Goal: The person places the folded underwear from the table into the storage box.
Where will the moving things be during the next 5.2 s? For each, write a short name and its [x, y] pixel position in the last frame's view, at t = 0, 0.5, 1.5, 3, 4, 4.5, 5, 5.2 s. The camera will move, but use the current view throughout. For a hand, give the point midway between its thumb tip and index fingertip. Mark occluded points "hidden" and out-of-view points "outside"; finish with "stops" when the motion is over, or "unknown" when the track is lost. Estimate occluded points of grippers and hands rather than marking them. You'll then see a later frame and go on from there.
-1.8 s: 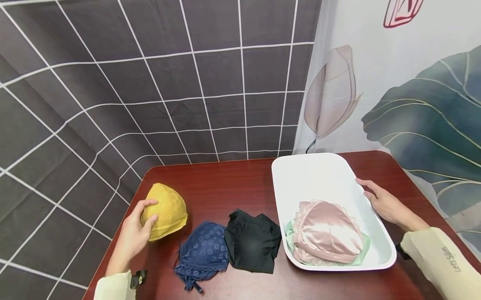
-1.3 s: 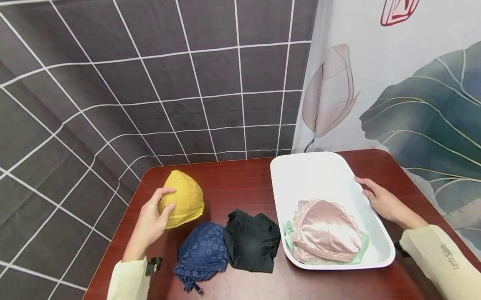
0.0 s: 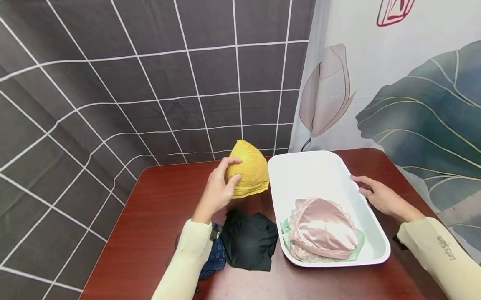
yellow folded bra: [248, 169] [282, 165] [295, 177] [309, 183] stops
left hand: [245, 169] [279, 166] [296, 177] [297, 181] [250, 191] [222, 208] [210, 220] [206, 225]

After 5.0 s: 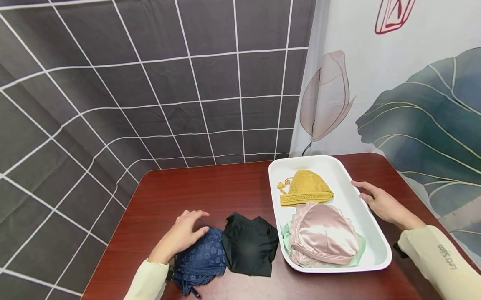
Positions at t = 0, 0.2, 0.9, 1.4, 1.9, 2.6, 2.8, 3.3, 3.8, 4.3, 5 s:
navy blue lace bra: [201, 257] [201, 257] [202, 255] [202, 250] [200, 242] [199, 234] [197, 226] [203, 208] [222, 193] [240, 186] [272, 176]
left hand: [211, 223] [207, 229] [201, 244] [200, 238] [194, 236] [192, 232] [190, 225] [195, 209] [213, 194] [231, 188] [264, 176]

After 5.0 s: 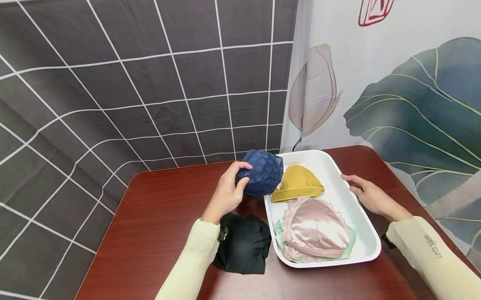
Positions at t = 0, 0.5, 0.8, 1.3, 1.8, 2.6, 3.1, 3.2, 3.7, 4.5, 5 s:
navy blue lace bra: [261, 173] [285, 164] [300, 160] [304, 170] [301, 177] stops
left hand: [254, 174] [276, 166] [289, 164] [303, 169] [299, 174] [290, 173] [279, 175] [276, 177] [262, 192] [234, 219] [237, 228]

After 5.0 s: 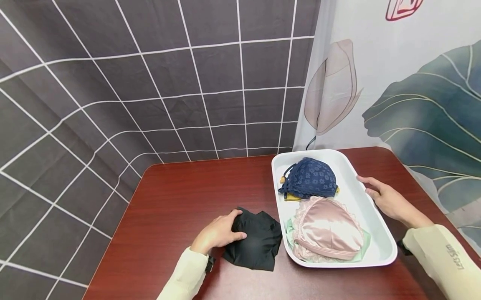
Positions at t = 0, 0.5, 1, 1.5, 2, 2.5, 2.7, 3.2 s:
black folded bra: [254, 240] [257, 240] [263, 242] [262, 242] [253, 225] [246, 196] [251, 188] [289, 173]
left hand: [247, 224] [255, 228] [264, 228] [262, 226] [248, 211] [235, 185] [239, 178] [275, 161]

